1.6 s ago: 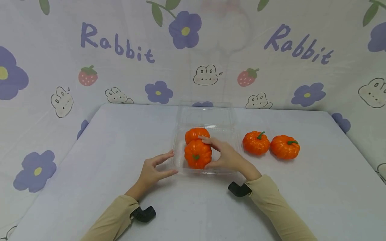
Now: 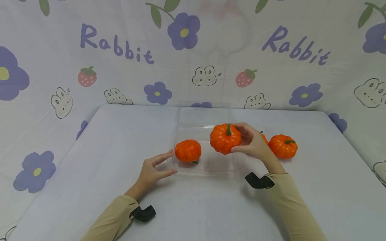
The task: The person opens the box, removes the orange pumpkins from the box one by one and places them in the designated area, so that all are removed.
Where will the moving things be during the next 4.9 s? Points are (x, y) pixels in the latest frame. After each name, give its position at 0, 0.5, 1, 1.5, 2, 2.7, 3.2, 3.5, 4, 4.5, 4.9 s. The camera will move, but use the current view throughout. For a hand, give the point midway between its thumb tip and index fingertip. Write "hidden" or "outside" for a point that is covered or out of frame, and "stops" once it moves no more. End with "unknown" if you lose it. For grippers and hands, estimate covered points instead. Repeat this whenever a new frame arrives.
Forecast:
orange toy pumpkin: (226, 139) (238, 138) (254, 150) (256, 155) (259, 163) stops
right hand: (230, 135) (242, 135) (257, 147) (259, 151) (260, 159) (260, 160) (261, 159) (263, 158) (259, 143) (243, 136) (227, 134)

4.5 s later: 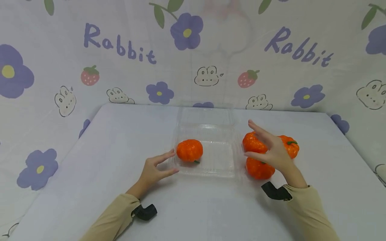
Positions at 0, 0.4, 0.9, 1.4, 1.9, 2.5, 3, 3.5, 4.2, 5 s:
orange toy pumpkin: (189, 151) (189, 151) (189, 151) (189, 151) (189, 151) (190, 151) (192, 149) (194, 150) (199, 147) (200, 145)
right hand: (245, 136) (229, 134) (206, 136) (191, 144) (188, 147) (191, 152) (194, 148) (197, 144) (204, 144) (207, 143)

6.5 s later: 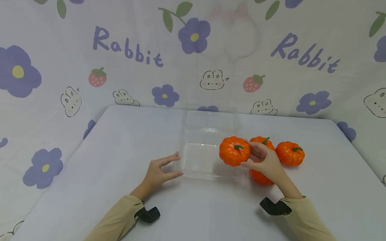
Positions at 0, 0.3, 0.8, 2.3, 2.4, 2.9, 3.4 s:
orange toy pumpkin: (235, 151) (246, 152) (267, 155) (299, 171) (300, 173) (298, 177) (298, 179)
right hand: (242, 149) (254, 152) (273, 155) (302, 168) (302, 169) (302, 172) (301, 174)

